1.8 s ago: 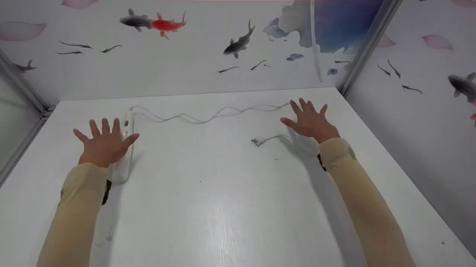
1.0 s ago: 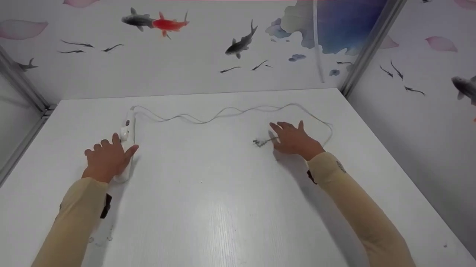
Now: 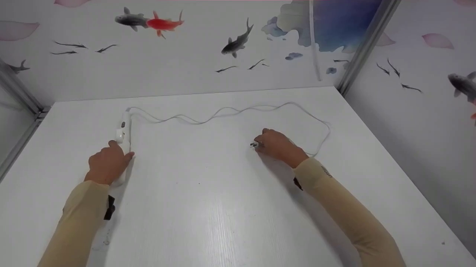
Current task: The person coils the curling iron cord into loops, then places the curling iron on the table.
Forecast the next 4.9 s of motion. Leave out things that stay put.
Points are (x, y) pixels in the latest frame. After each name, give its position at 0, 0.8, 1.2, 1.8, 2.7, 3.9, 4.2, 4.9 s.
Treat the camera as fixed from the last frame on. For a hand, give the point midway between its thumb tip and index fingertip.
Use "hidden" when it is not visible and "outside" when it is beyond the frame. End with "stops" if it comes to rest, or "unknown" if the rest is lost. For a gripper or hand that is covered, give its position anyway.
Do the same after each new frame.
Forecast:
white curling iron with cord: (124, 139) (123, 141) (121, 142) (121, 142) (118, 142) (151, 145) (165, 147) (192, 141)
left hand: (128, 154) (126, 156) (125, 157) (127, 159) (122, 156) (149, 158) (162, 157) (187, 148)
right hand: (260, 149) (271, 151) (275, 152) (284, 154) (316, 143) (340, 130) (339, 134) (325, 112)

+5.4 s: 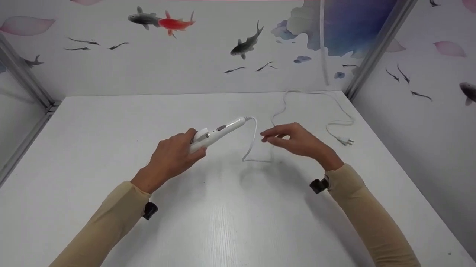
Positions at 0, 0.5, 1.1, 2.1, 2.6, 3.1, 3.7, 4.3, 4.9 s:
white curling iron with cord: (209, 136) (221, 143) (220, 143) (223, 145) (231, 163) (225, 153) (226, 152) (235, 166) (231, 158)
left hand: (204, 144) (213, 150) (214, 151) (216, 154) (223, 169) (219, 162) (218, 160) (228, 172) (223, 165)
right hand: (268, 139) (248, 146) (247, 135) (251, 163) (258, 150) (254, 148) (264, 165) (264, 156) (257, 145)

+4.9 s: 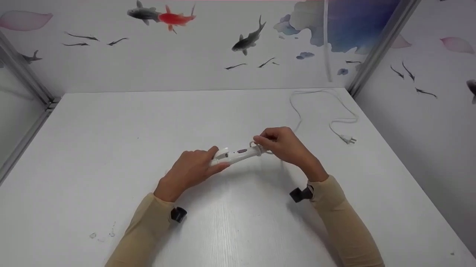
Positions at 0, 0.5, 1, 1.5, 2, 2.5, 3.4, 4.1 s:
white curling iron with cord: (232, 156) (222, 148) (225, 150) (230, 156) (235, 165) (236, 166) (231, 155) (223, 148)
left hand: (224, 164) (213, 157) (217, 158) (220, 165) (225, 172) (226, 173) (222, 164) (217, 157)
right hand: (259, 144) (255, 151) (257, 166) (263, 161) (262, 154) (260, 154) (257, 143) (251, 161)

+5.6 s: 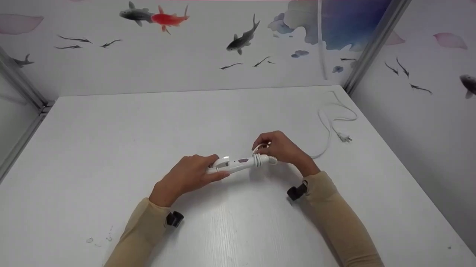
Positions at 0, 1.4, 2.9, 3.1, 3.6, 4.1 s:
white curling iron with cord: (234, 165) (224, 149) (229, 149) (230, 150) (238, 163) (238, 163)
left hand: (224, 174) (218, 159) (221, 158) (223, 160) (229, 172) (228, 173)
right hand: (258, 152) (250, 139) (260, 153) (262, 149) (261, 145) (254, 145)

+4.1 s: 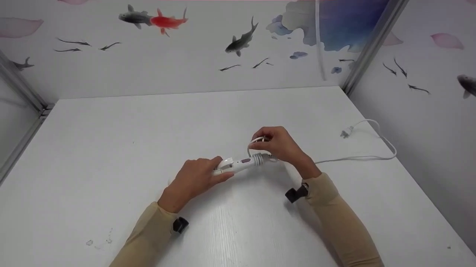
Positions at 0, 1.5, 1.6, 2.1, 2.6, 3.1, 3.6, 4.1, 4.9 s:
white curling iron with cord: (237, 165) (225, 146) (223, 145) (229, 149) (234, 157) (240, 166) (240, 169) (235, 161) (223, 147)
left hand: (228, 174) (218, 157) (217, 157) (221, 160) (225, 168) (230, 175) (230, 178) (228, 172) (218, 160)
right hand: (254, 146) (263, 162) (264, 162) (263, 161) (260, 153) (260, 151) (258, 148) (254, 146) (249, 153)

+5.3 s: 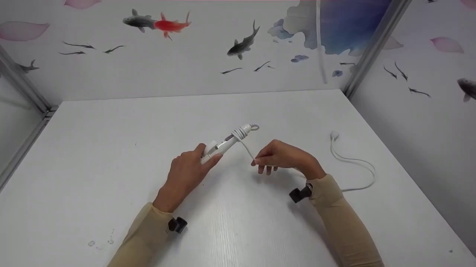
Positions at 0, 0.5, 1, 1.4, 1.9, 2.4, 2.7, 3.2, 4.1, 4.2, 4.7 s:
white curling iron with cord: (223, 145) (230, 150) (241, 162) (242, 169) (240, 168) (235, 162) (230, 156) (226, 151) (223, 145) (224, 146) (237, 160)
left hand: (218, 159) (224, 161) (233, 173) (234, 179) (233, 178) (228, 173) (225, 167) (220, 161) (217, 157) (219, 158) (228, 169)
right hand: (257, 166) (257, 167) (263, 157) (259, 148) (256, 147) (253, 146) (250, 145) (246, 156) (258, 166) (258, 166) (261, 158)

